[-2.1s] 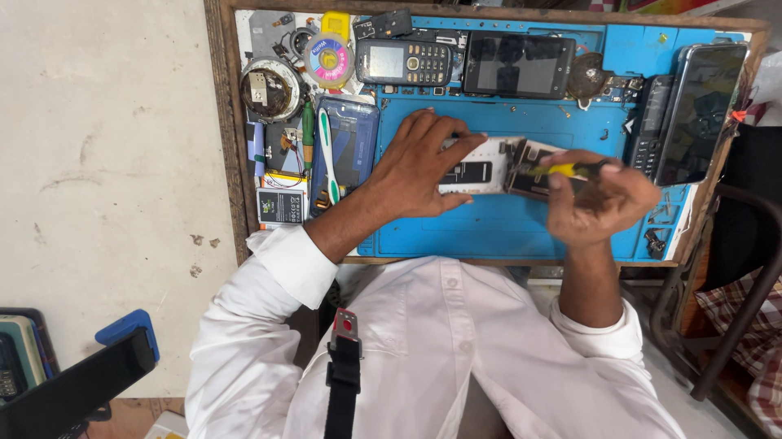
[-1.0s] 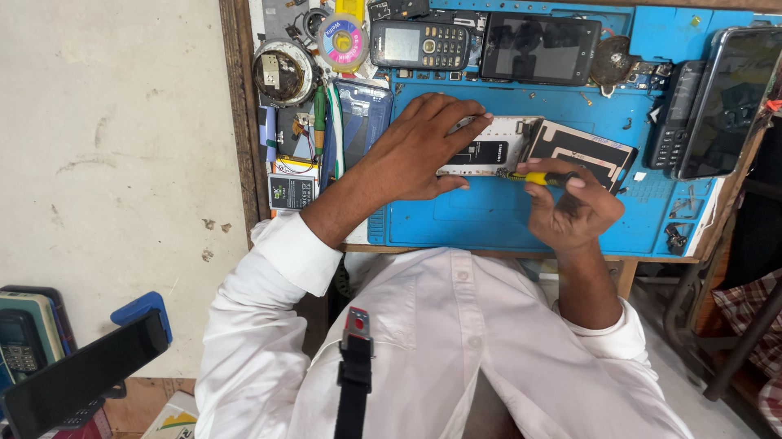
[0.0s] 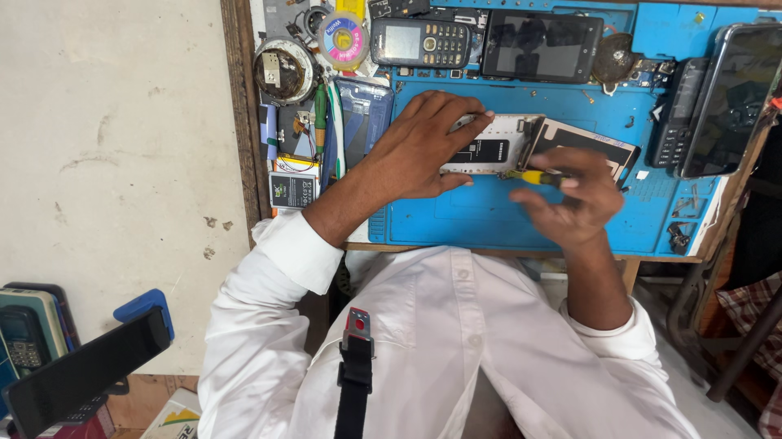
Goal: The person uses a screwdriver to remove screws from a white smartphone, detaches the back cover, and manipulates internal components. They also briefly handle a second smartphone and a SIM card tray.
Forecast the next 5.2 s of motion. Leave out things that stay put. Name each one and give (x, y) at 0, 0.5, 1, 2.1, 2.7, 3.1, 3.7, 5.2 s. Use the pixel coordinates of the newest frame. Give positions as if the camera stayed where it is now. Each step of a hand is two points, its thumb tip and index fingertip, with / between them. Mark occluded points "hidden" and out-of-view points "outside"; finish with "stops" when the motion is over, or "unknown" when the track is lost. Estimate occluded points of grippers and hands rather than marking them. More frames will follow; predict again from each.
yellow and black screwdriver: (535, 177) (520, 189) (511, 197) (501, 207) (479, 205) (492, 210) stops
opened white smartphone body: (483, 144) (481, 145) (478, 166) (471, 156) (487, 144) (492, 142) (493, 143) (492, 148)
left hand: (468, 186)/(490, 114) (462, 186)/(490, 120) (458, 204)/(482, 137) (458, 196)/(480, 127) (467, 184)/(490, 116) (475, 183)/(498, 110) (475, 186)/(498, 113) (477, 189)/(500, 116)
right hand: (524, 183)/(570, 173) (506, 182)/(515, 179) (489, 200)/(541, 181) (492, 196)/(494, 173) (481, 228)/(492, 206) (706, 146)/outside (681, 136)/outside (692, 152)/outside

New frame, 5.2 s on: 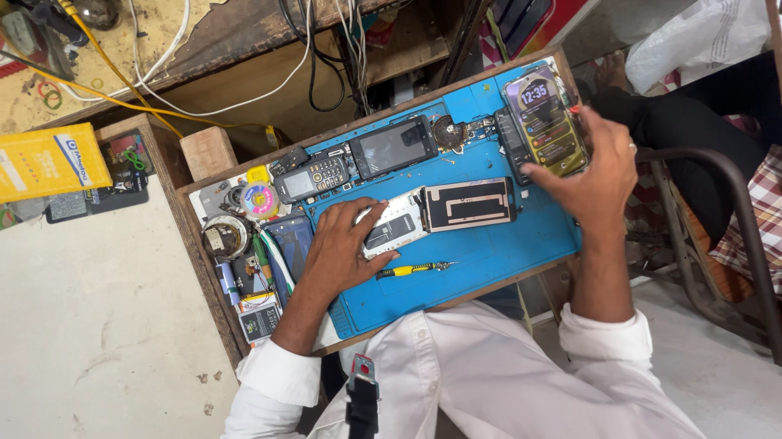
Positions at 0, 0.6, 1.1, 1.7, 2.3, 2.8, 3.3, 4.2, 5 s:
yellow and black screwdriver: (411, 270) (403, 269) (407, 222) (365, 263) (341, 291) (350, 281) (341, 292) stops
opened white smartphone body: (391, 226) (389, 227) (379, 233) (381, 237) (376, 232) (374, 242) stops
left hand: (396, 258)/(384, 204) (377, 258)/(368, 203) (374, 275)/(354, 220) (374, 279)/(346, 225) (359, 270)/(342, 218) (358, 280)/(337, 229) (358, 283)/(339, 230) (311, 245)/(304, 233) (324, 240)/(309, 245)
right hand: (519, 169)/(579, 111) (410, 282)/(401, 266) (411, 227)/(418, 191) (377, 268)/(382, 247) (358, 296)/(335, 290) (364, 277)/(349, 277) (357, 298)/(340, 290) (355, 299)/(342, 282) (351, 304)/(338, 289)

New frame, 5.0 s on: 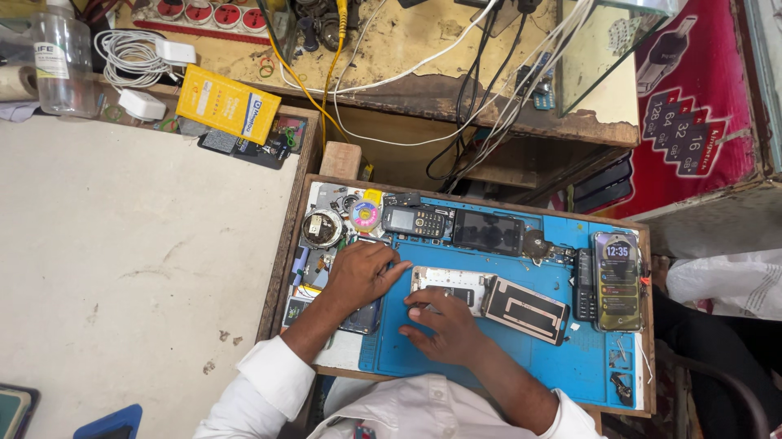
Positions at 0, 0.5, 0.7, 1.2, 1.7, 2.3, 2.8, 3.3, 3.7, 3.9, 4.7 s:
yellow and black screwdriver: (413, 310) (407, 309) (404, 307) (408, 288) hidden hidden hidden hidden hidden hidden (424, 322)
left hand: (408, 267)/(394, 264) (406, 268)/(402, 262) (411, 272)/(404, 263) (406, 272)/(406, 259) (410, 280)/(410, 269) (402, 298)/(413, 272) (405, 315)/(415, 269) (409, 306)/(419, 270) (416, 310)/(426, 255) (415, 310)/(424, 256) (408, 309)/(416, 255)
right hand: (400, 331)/(411, 309) (407, 317)/(408, 305) (406, 315)/(412, 294) (406, 312)/(410, 296) (410, 316)/(412, 308) (412, 316)/(418, 307) (408, 320)/(419, 307) (426, 313)/(434, 300) (433, 348)/(405, 320) (438, 339)/(415, 321) (454, 338)/(441, 323)

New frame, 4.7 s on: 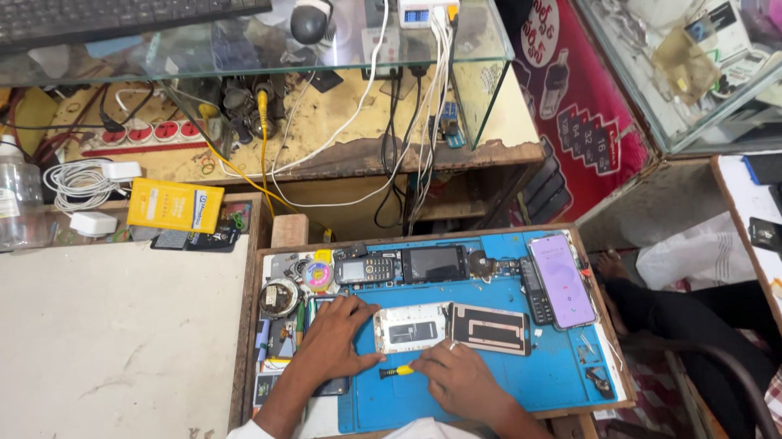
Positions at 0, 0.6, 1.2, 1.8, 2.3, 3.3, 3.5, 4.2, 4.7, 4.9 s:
left hand: (379, 361)/(375, 307) (376, 363)/(372, 304) (393, 375)/(386, 305) (395, 380)/(396, 311) (396, 375)/(396, 311) (395, 378)/(397, 319) (392, 378)/(391, 337) (391, 367)/(393, 351) (383, 364)/(385, 350) (381, 370)/(384, 350)
right hand: (432, 378)/(415, 367) (424, 376)/(412, 367) (461, 344)/(463, 330) (548, 340)/(590, 303) (570, 339)/(594, 333) (602, 333)/(594, 323) (608, 331)/(601, 322) (506, 350)/(515, 316) (498, 359)/(488, 311) (501, 356)/(487, 309)

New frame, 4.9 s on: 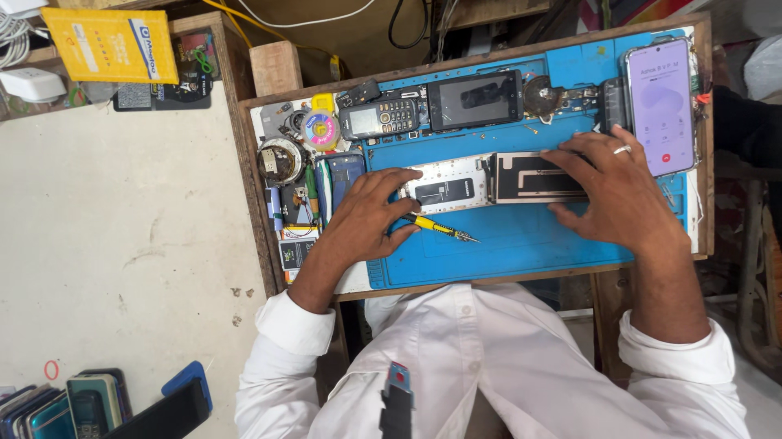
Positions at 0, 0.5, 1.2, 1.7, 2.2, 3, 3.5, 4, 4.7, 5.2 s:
yellow and black screwdriver: (434, 226) (434, 226) (434, 226) (448, 239) (581, 202) (539, 233) (539, 236) (538, 237) (529, 234) (527, 232)
opened white smartphone body: (445, 185) (443, 186) (432, 190) stops
black phone display panel with copper lines: (544, 177) (539, 178) (527, 178) stops
left hand: (412, 233)/(413, 213) (404, 226)/(407, 211) (390, 231)/(392, 217) (432, 245)/(424, 232) (464, 237)/(467, 183) (471, 233)/(474, 180) (471, 231)/(475, 179) (472, 232)/(474, 179) (470, 230)/(474, 187) (469, 228)/(474, 187)
right hand: (557, 211)/(547, 156) (555, 208)/(545, 161) (543, 206)/(528, 163) (451, 255)/(453, 229) (553, 198)/(553, 201) (504, 223)/(521, 210) (503, 221)/(522, 210) (503, 224)/(520, 212) (497, 216)/(512, 209) (494, 213)/(509, 206)

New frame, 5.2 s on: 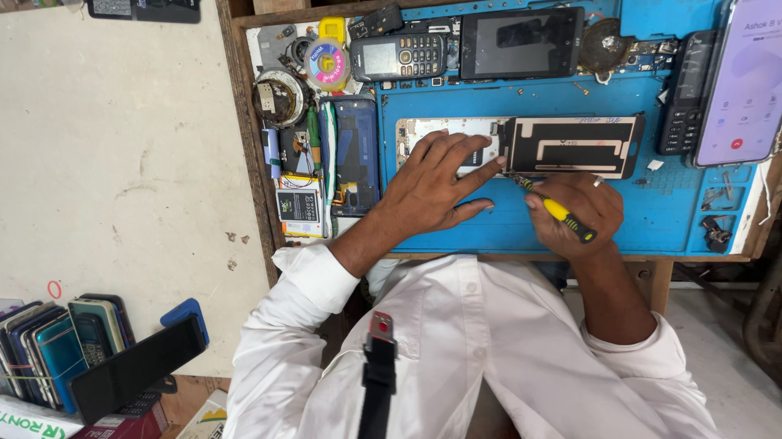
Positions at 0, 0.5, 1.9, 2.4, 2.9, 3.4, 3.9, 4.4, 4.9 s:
yellow and black screwdriver: (552, 207) (552, 207) (489, 236) (492, 233) (511, 240) (511, 242) (507, 240) (507, 238) (522, 235)
opened white smartphone body: (450, 148) (450, 145) (455, 152) (453, 158) (459, 156) (453, 158) (454, 164) (452, 165) (458, 161)
left hand: (489, 205)/(502, 159) (490, 205)/(501, 157) (493, 201)/(502, 171) (505, 198)/(500, 170) (445, 193)/(448, 144) (438, 197)/(425, 171) (440, 201)/(416, 183) (440, 202)/(408, 191) (436, 203)/(435, 149)
right hand: (521, 192)/(541, 187) (523, 190)/(540, 189) (473, 242)/(501, 237) (475, 241)/(499, 236) (481, 234)/(493, 228) (487, 234)/(487, 229) (480, 235)/(484, 233) (481, 232)/(485, 230) (498, 226)/(498, 220)

